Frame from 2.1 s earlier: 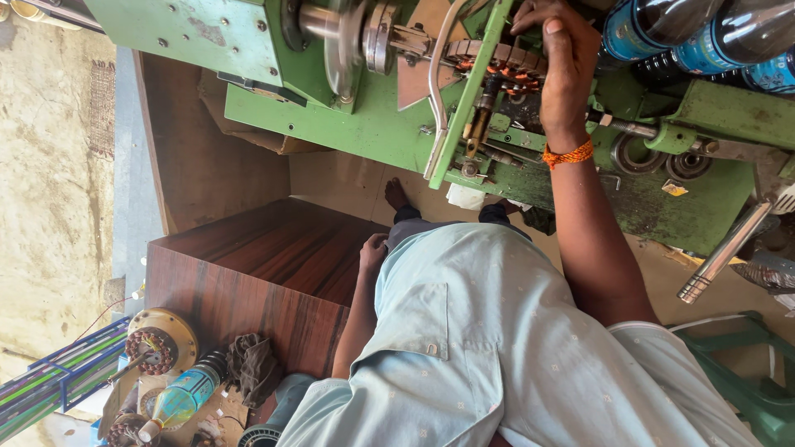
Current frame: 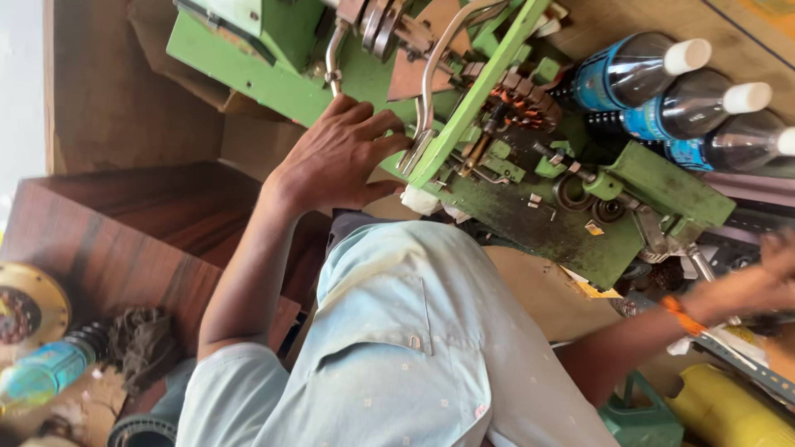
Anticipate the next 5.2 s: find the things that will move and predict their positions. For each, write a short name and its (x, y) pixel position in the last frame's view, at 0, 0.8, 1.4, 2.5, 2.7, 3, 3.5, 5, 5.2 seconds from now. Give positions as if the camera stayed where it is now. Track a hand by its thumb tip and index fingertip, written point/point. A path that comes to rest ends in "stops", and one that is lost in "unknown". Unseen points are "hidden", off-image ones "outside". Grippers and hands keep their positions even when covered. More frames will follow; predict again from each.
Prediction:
stator with copper windings: (515, 97) (521, 81) (499, 61) (468, 72) (468, 72) (468, 72) (479, 67) (504, 58) (511, 58)
chrome lever handle: (703, 268) hidden hidden (631, 291) (618, 292) stops
curved metal winding flyer arm: (334, 52) (356, 85) (338, 77) (328, 63) (333, 49) (345, 60) (352, 73) (329, 60) (329, 60)
left hand: (402, 188)/(406, 144) (411, 180)/(416, 122) (346, 185)/(305, 118) (352, 123)/(351, 118) (383, 125)/(402, 94) (429, 91)/(447, 55) (445, 87)/(452, 65) (261, 178)/(222, 165) (270, 167)/(224, 159)
right hand: (793, 210)/(790, 202) (558, 76)/(557, 52) (553, 52)/(546, 28) (655, 301)/(615, 297) (695, 257)/(687, 252) (558, 49)/(559, 31) (507, 27)/(494, 32) (506, 77)/(504, 38) (503, 76)/(508, 34)

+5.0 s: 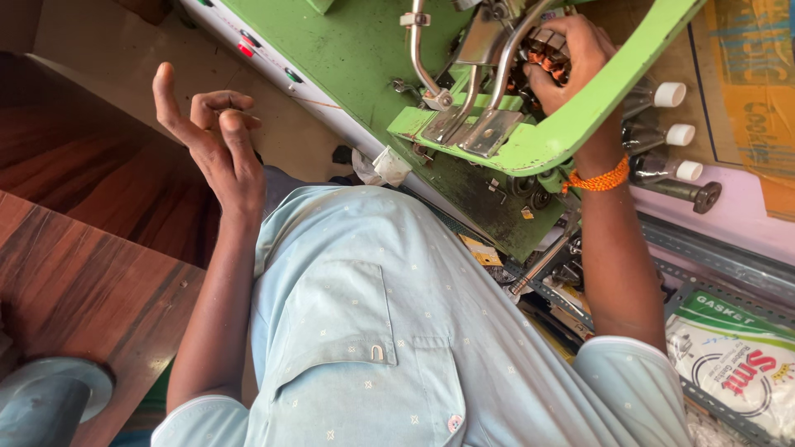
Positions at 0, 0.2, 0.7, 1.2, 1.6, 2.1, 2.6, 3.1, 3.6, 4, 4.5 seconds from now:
stator with copper windings: (547, 56) (545, 56) (536, 58) (530, 57) (520, 52) (499, 38) (516, 66) stops
left hand: (233, 113)/(165, 81) (238, 100)/(165, 72) (223, 72)/(203, 51) (268, 77)/(239, 67) (231, 69)/(245, 57) (287, 116)/(275, 100) (277, 140)/(274, 132) (301, 151)/(298, 140) (339, 185)/(338, 172) (342, 203)/(349, 188) (346, 213)/(360, 194)
right hand: (534, 72)/(551, 37) (526, 69)/(548, 33) (524, 69)/(545, 41) (526, 78)/(541, 50) (513, 62)/(530, 41) (499, 39)/(522, 21) (618, 74)/(576, 43) (576, 62)/(556, 34) (572, 60)/(565, 29) (567, 58)/(574, 19) (570, 54)/(558, 26)

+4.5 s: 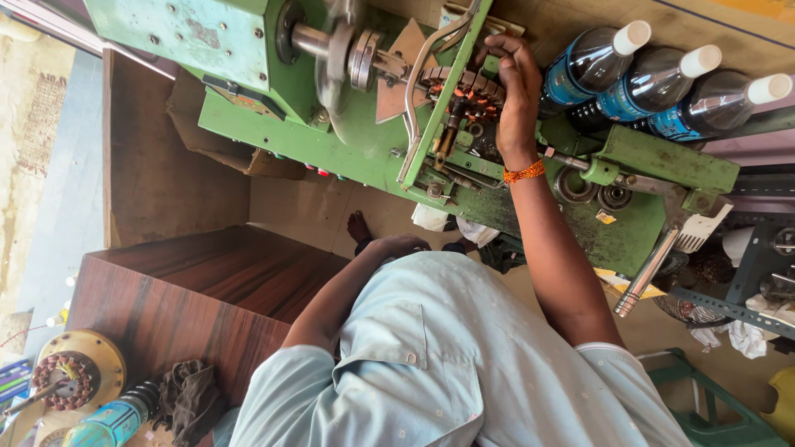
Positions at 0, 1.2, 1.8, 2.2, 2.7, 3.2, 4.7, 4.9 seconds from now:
left hand: (430, 269)/(443, 249) (422, 275)/(448, 261) (403, 259)/(428, 250) (354, 247)/(367, 231) (377, 240)/(385, 231) (377, 242)/(383, 233) (381, 241)/(387, 234) (382, 241)/(389, 235)
right hand: (507, 59)/(487, 45) (510, 64)/(485, 63) (510, 62)/(489, 61) (511, 60)/(491, 57) (510, 60)/(488, 57) (510, 62)/(487, 62) stops

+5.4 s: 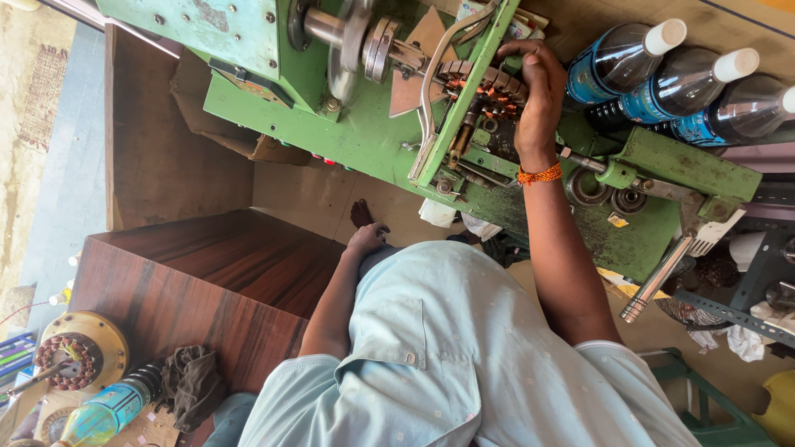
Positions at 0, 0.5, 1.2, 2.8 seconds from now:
stator with copper windings: (487, 87) (487, 86) (483, 90) (455, 90)
chrome lever handle: (656, 278) (656, 278) (656, 278) (687, 272)
left hand: (387, 231)/(395, 225) (387, 232)/(394, 225) (364, 210)/(367, 203) (456, 60)/(444, 43)
right hand: (535, 57)/(505, 59) (534, 59)/(505, 60) (537, 58)/(508, 60) (676, 273)/(670, 290)

